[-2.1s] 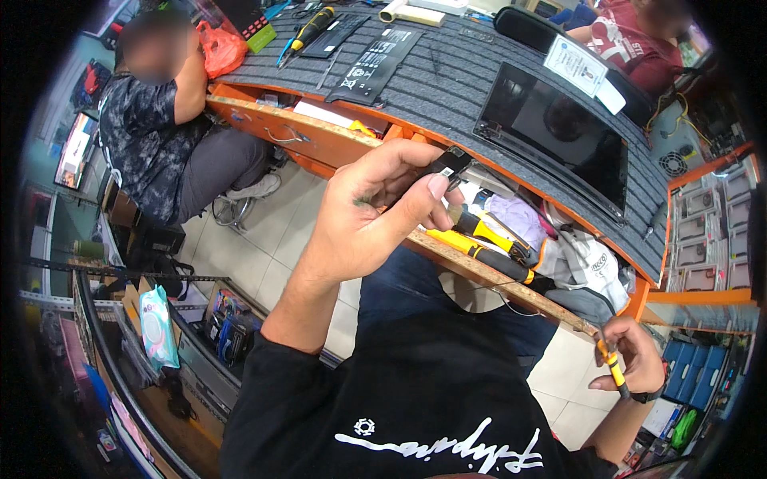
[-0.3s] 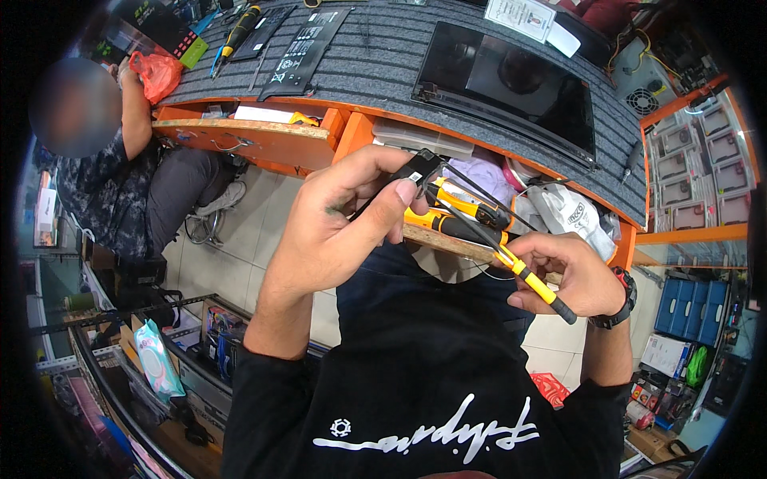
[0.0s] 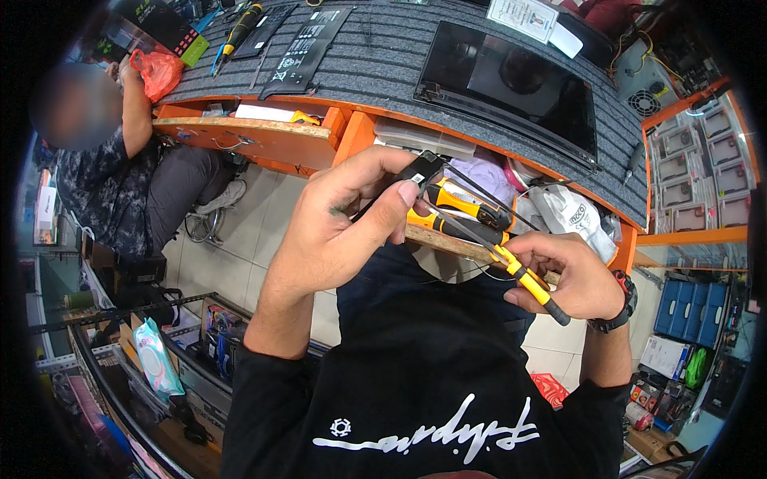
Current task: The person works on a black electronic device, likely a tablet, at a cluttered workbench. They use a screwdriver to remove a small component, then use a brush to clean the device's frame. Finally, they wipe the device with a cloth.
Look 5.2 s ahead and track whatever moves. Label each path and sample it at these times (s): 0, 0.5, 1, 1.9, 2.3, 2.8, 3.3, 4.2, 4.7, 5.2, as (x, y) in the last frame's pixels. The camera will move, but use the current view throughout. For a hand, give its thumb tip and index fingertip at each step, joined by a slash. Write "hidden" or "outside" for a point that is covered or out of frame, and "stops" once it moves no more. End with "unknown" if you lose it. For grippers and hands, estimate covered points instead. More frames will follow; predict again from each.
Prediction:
black laptop screen bezel: (422, 170) (407, 178) (398, 181) (402, 163) (404, 164) (408, 166) (411, 170) (402, 177) (384, 181) (429, 159)
yellow and black long-nose pliers: (506, 259) (502, 253) (504, 254) (519, 246) (518, 248) (517, 247) (517, 246) (543, 262) (640, 172) (629, 172)
left hand: (411, 189)/(426, 173) (390, 188)/(416, 165) (410, 195)/(417, 184) (400, 187)/(423, 178) (405, 186)/(429, 172) (410, 185)/(434, 173) (410, 191)/(432, 176) (387, 177)/(418, 174) (373, 157)/(402, 169) (424, 135)/(447, 168)
right hand: (509, 303)/(500, 256) (505, 292)/(498, 247) (510, 291)/(501, 248) (528, 295)/(514, 253) (526, 295)/(513, 255) (525, 295)/(512, 255) (524, 294)/(514, 258) (548, 314)/(536, 267) (635, 194)/(651, 176) (637, 193)/(644, 160)

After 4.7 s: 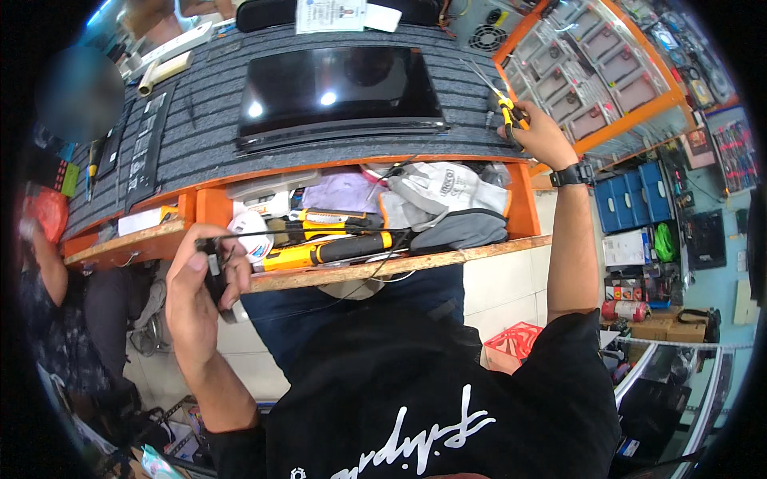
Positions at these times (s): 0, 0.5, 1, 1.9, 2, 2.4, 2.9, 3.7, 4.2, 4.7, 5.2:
black laptop screen bezel: (216, 261) (248, 219) (263, 215) (278, 211) (279, 211) (281, 202) (281, 200) (277, 209) (267, 222) (252, 226) (248, 197)
yellow and black long-nose pliers: (507, 107) (494, 112) (479, 128) (479, 128) (479, 128) (479, 128) (479, 128) (479, 128) (479, 128) (490, 123) (507, 133)
left hand: (192, 250)/(232, 239) (229, 203)/(270, 217) (256, 198)/(286, 214) (270, 198)/(290, 216) (271, 199)/(291, 216) (285, 219)/(294, 210) (288, 212)/(297, 210) (291, 216)/(291, 218) (278, 233)/(272, 224) (249, 243)/(245, 220) (255, 212)/(260, 202)
right hand: (508, 130)/(520, 104) (509, 128)/(505, 93) (301, 216)/(273, 202) (315, 206)/(303, 197) (315, 206)/(303, 197) (321, 206)/(306, 193) (324, 207)/(305, 192) (326, 202)/(304, 194) (312, 251)/(294, 239) (509, 142)/(513, 112) (530, 159)/(520, 126)

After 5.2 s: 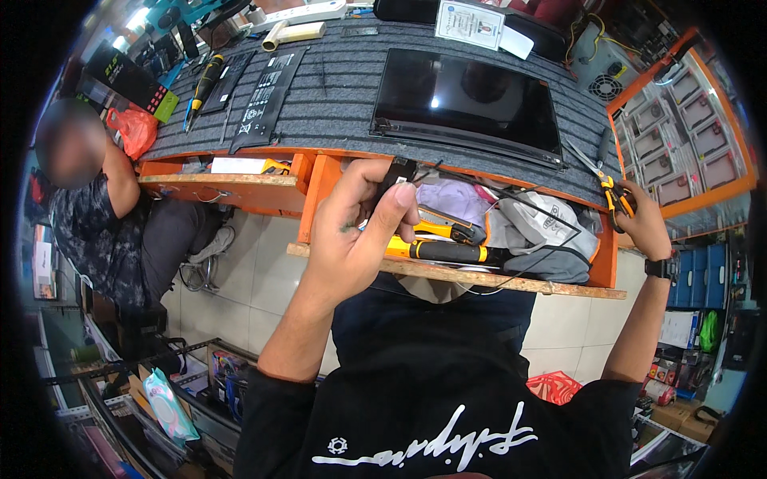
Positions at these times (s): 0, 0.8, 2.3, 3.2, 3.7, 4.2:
black laptop screen bezel: (398, 177) (448, 222) (456, 237) (405, 198) (291, 214) (323, 173)
yellow and black long-nose pliers: (608, 184) (553, 294) (554, 291) (602, 272) (575, 245) (563, 244)
left hand: (404, 193)/(407, 186) (440, 228)/(443, 210) (453, 248)/(457, 229) (407, 216)/(402, 197) (292, 226)/(294, 215) (323, 184)/(331, 179)
right hand: (622, 214)/(620, 180) (567, 344)/(546, 317) (564, 329)/(549, 310) (594, 302)/(591, 278) (596, 256)/(587, 235) (580, 236)/(574, 218)

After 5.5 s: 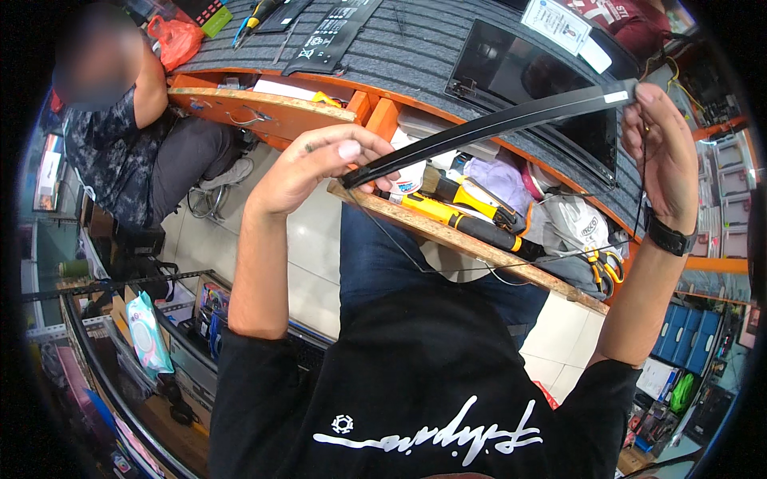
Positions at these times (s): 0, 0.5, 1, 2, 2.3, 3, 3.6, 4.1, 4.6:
black laptop screen bezel: (491, 123) (524, 104) (513, 42) (535, 206) (531, 207) (728, 328) (692, 341) (662, 286) (411, 56)
left hand: (353, 143)/(386, 153) (350, 142)/(373, 137) (365, 148)/(419, 203) (392, 145)/(415, 112) (366, 137)/(394, 93) (306, 163)/(362, 109) unknown
right hand: (648, 95)/(627, 89) (687, 132)/(672, 136) unknown

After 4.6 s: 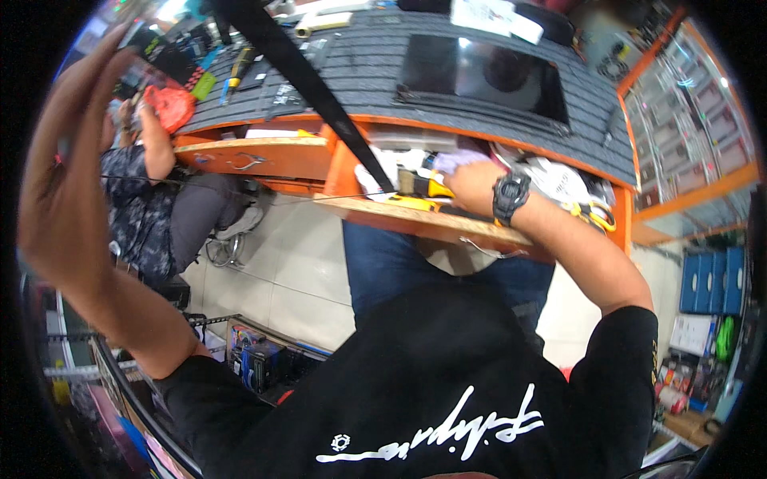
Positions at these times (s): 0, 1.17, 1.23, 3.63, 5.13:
black laptop screen bezel: (306, 84) (260, 97) (249, 106) (262, 85) (222, 14)
yellow and black paintbrush: (434, 187) (298, 78) (286, 81) (293, 239) (230, 280)
left hand: (111, 84)/(129, 24) (160, 37)/(152, 22) (155, 40)/(141, 42) (120, 13)/outside unknown
right hand: (453, 191)/(457, 186) (371, 171)/(288, 111) (366, 159)/(281, 107) (340, 262)/(314, 237) (311, 286)/(262, 293)

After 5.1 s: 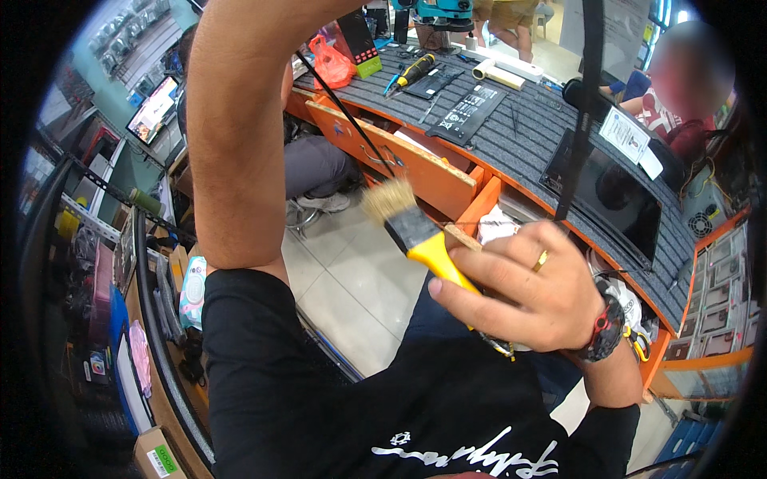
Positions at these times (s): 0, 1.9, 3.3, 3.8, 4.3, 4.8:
black laptop screen bezel: (587, 102) (504, 115) hidden hidden (621, 93) (629, 175)
yellow and black paintbrush: (441, 261) (518, 265) stops
left hand: outside outside (420, 179)/(423, 161) (465, 148)/(467, 146) (469, 125)/(472, 125) (543, 102)/(539, 106)
right hand: (469, 298)/(443, 284) (524, 259)/(538, 245) unknown

